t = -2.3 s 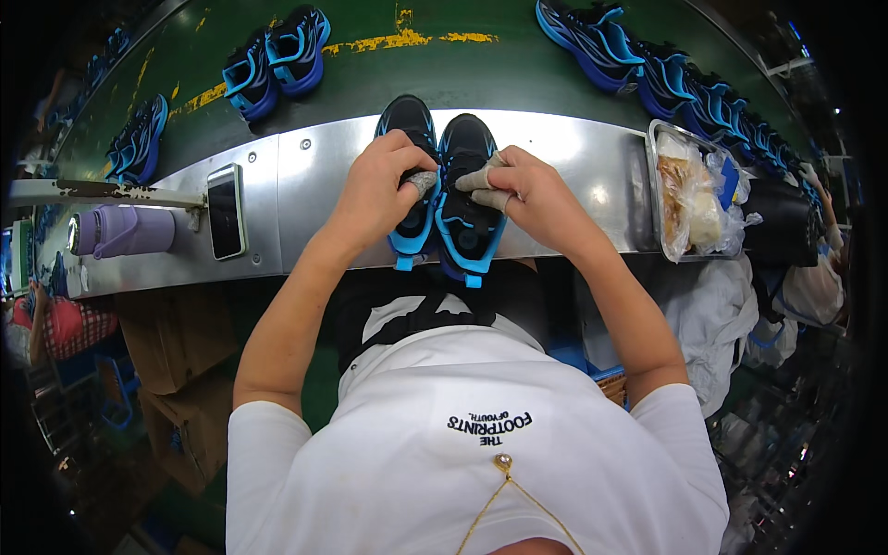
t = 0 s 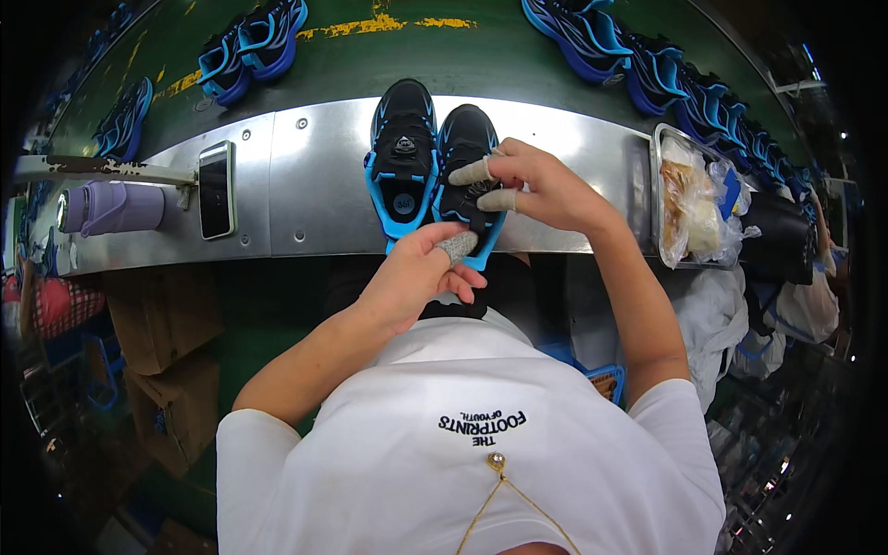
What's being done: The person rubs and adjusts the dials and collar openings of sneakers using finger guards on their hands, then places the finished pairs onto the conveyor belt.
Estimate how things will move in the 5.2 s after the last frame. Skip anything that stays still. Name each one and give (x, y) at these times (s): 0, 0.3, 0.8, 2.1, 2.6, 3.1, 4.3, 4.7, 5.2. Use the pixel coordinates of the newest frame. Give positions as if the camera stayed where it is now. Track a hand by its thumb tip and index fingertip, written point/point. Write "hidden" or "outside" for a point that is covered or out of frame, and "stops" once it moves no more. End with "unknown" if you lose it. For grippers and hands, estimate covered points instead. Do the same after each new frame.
black and blue sneaker: (404, 160) (404, 160) (404, 160) (404, 160) (404, 160) (404, 163) (414, 183) stops
black and blue sneaker: (469, 183) (468, 183) (470, 188) (470, 190) (471, 193) (470, 202) stops
left hand: (463, 243)/(479, 234) (465, 226)/(482, 220) (470, 236)/(485, 238) (471, 241)/(485, 239) (472, 240)/(488, 238) (407, 163)/(407, 139) (413, 188)/(427, 154) (415, 186)/(421, 153) (408, 187)/(406, 157)
right hand: (472, 204)/(461, 176) (487, 204)/(472, 177) (479, 218)/(468, 192) (480, 216)/(471, 184) (477, 218)/(466, 185) (478, 124)/(472, 111) (386, 111)/(385, 92) stops

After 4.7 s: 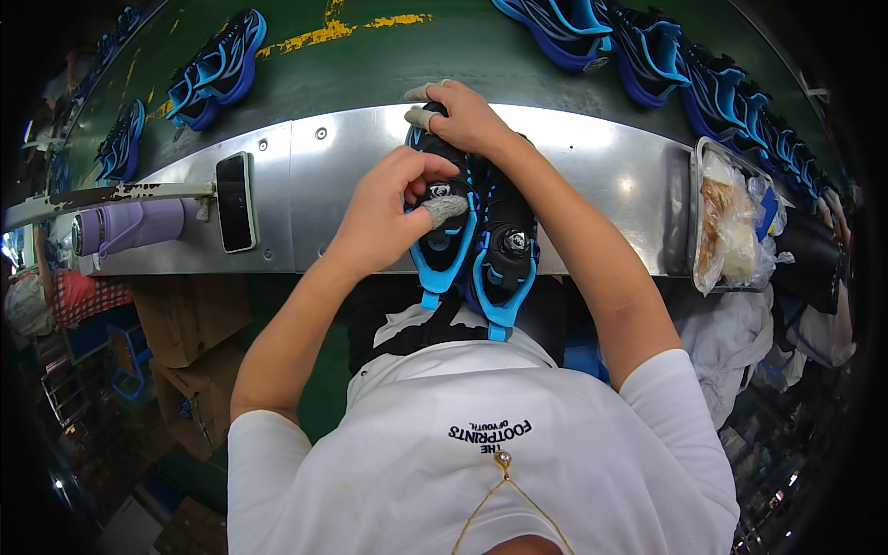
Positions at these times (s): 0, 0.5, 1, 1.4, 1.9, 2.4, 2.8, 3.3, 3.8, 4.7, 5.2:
black and blue sneaker: (441, 201) (440, 198) (435, 191) (403, 131) (273, 37) stops
black and blue sneaker: (505, 236) (505, 236) (505, 236) (488, 197) (315, 27) stops
black and blue sneaker: (555, 31) (555, 31) (555, 31) (555, 31) (555, 31) (555, 31) (468, 44) (344, 279) (370, 279) (402, 260) (400, 265)
black and blue sneaker: (647, 58) (647, 58) (647, 58) (647, 58) (647, 58) (589, 35) (559, 49) (484, 252) (508, 239) (496, 222) (495, 218)
left hand: (445, 210)/(451, 173) (438, 210)/(435, 176) (453, 296)/(462, 261) (444, 183)/(441, 177) (357, 84)/(359, 75) (420, 223)/(409, 191) (431, 226)/(416, 184) (423, 211)/(396, 154) (430, 216)/(454, 189) (421, 248)/(438, 207) (430, 272)/(422, 208)
right hand: (410, 117)/(411, 97) (412, 118)/(413, 97) (473, 87)/(469, 73) (563, 133)/(556, 122) (586, 152)/(582, 136) (601, 63)/(583, 21) (535, 63)/(553, 59) (520, 293)/(509, 251) (553, 220)/(527, 172) (533, 227)/(503, 193) (527, 226)/(499, 184)

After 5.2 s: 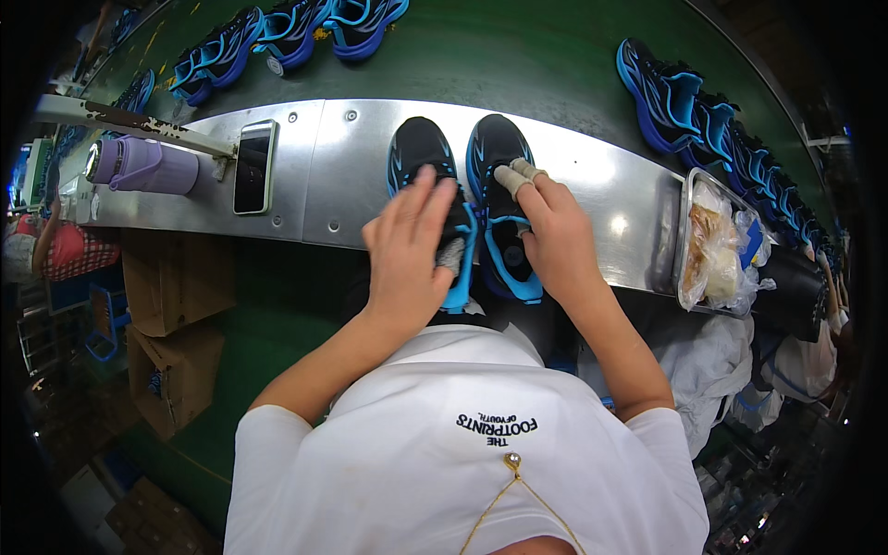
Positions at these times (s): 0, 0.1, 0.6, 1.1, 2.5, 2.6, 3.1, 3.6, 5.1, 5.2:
black and blue sneaker: (430, 208) (429, 210) (428, 190) (431, 183) (433, 191) (432, 192) (432, 193) (431, 193) (424, 196) (424, 196)
left hand: (435, 253)/(440, 187) (423, 251)/(403, 188) (402, 229)/(397, 195) (389, 219)/(390, 184) (433, 218)/(444, 206) (428, 210)/(439, 197) (416, 211)/(439, 188) (422, 216)/(440, 187) (525, 254)/(539, 246) (523, 255)/(539, 246)
right hand: (529, 222)/(510, 177) (533, 223)/(510, 181) (472, 236)/(468, 161) (421, 228)/(403, 198) (517, 241)/(502, 221) (520, 231)/(509, 205) (524, 229)/(513, 204) (526, 224)/(514, 185) (525, 230)/(507, 188) (523, 236)/(503, 188)

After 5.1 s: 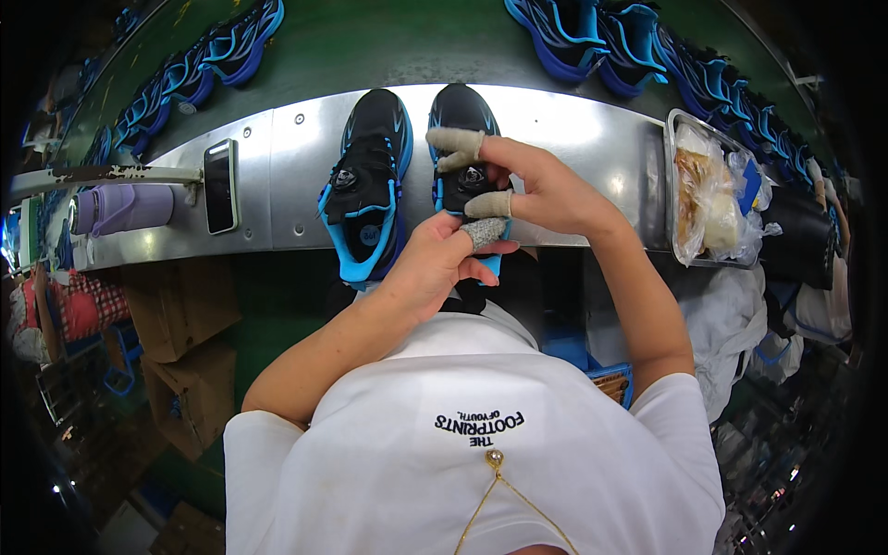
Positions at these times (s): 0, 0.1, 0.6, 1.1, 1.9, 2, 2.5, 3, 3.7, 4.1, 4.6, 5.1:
left hand: (482, 228)/(500, 217) (480, 229)/(499, 216) (486, 223)/(500, 216) (482, 228)/(500, 216) (478, 229)/(496, 225) (472, 225)/(491, 224) (473, 228)/(488, 224) (478, 220)/(495, 222) (475, 230)/(493, 235) (461, 193)/(460, 172) (465, 205)/(466, 180) (438, 243)/(453, 219)
right hand: (475, 202)/(448, 161) (474, 208)/(444, 162) (472, 196)/(451, 153) (475, 198)/(451, 162) (506, 165)/(499, 123) (523, 158)/(516, 121) (484, 187)/(460, 150) (477, 202)/(454, 160) (492, 171)/(492, 130) (459, 227)/(464, 151) (462, 225)/(465, 157) (483, 209)/(471, 145)

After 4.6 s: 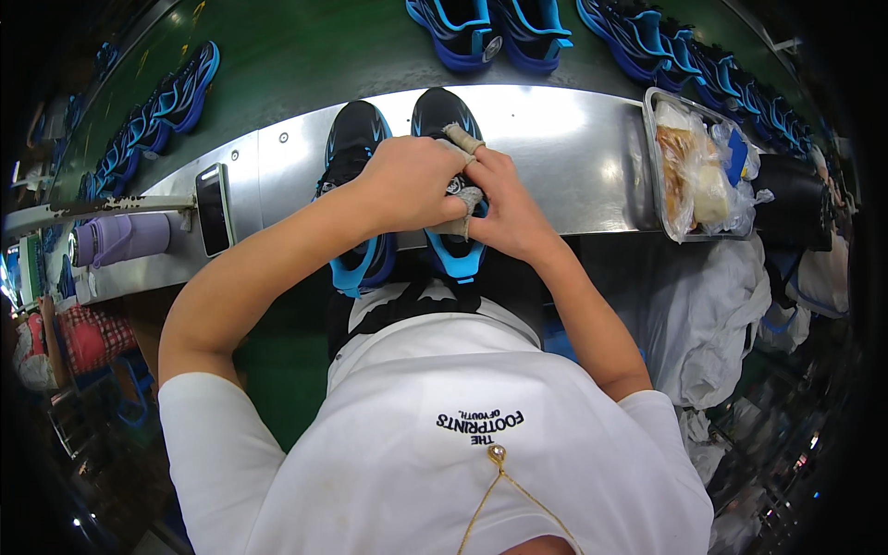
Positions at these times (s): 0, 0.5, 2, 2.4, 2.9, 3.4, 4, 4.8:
black and blue sneaker: (355, 185) (355, 185) (361, 206) (375, 219) (375, 220) (363, 222) (376, 220) (375, 220)
left hand: (449, 205)/(447, 181) (426, 245)/(438, 220) (365, 214)/(355, 191) (367, 239)/(364, 204) (365, 244)/(366, 201) (363, 239)/(364, 197) (370, 247)/(369, 207) (383, 237)/(359, 211)
right hand: (449, 225)/(444, 158) (465, 206)/(447, 146) (375, 126)/(368, 102) (350, 141)/(342, 128) (350, 141)/(344, 133) unknown

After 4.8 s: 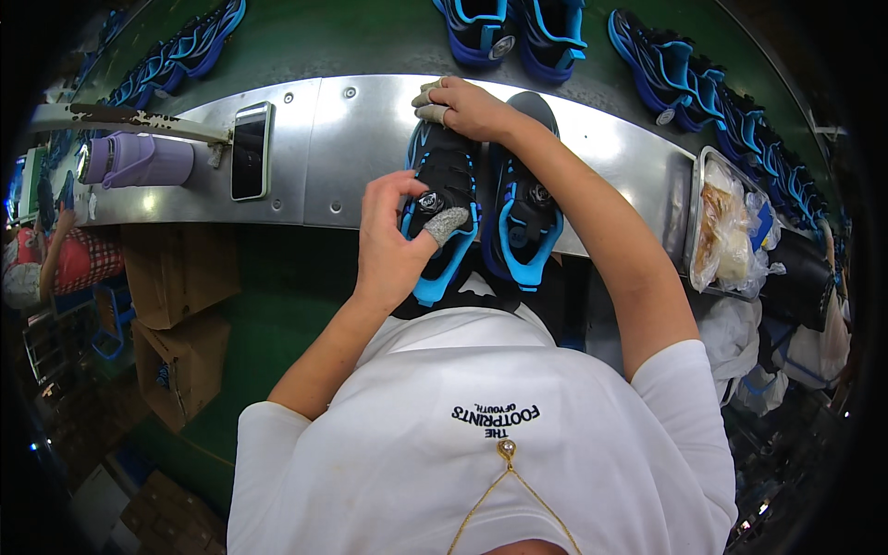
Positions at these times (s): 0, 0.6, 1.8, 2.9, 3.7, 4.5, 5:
black and blue sneaker: (441, 203) (442, 198) (434, 200) (443, 189) (441, 189) (393, 187) (266, 35)
black and blue sneaker: (524, 196) (524, 196) (524, 196) (524, 196) (524, 196) (475, 190) (306, 13)
left hand: (449, 222)/(429, 189) (441, 240)/(451, 213) (412, 237)/(434, 245) (440, 229)/(459, 224) (441, 232)/(463, 222) (425, 220)/(420, 203) (295, 13)/outside
right hand: (422, 114)/(414, 105) (421, 115)/(412, 109) (420, 114)/(415, 107) (457, 211)/(424, 188) (443, 216)/(425, 180) (578, 166)/(572, 150) (578, 196)/(570, 174)

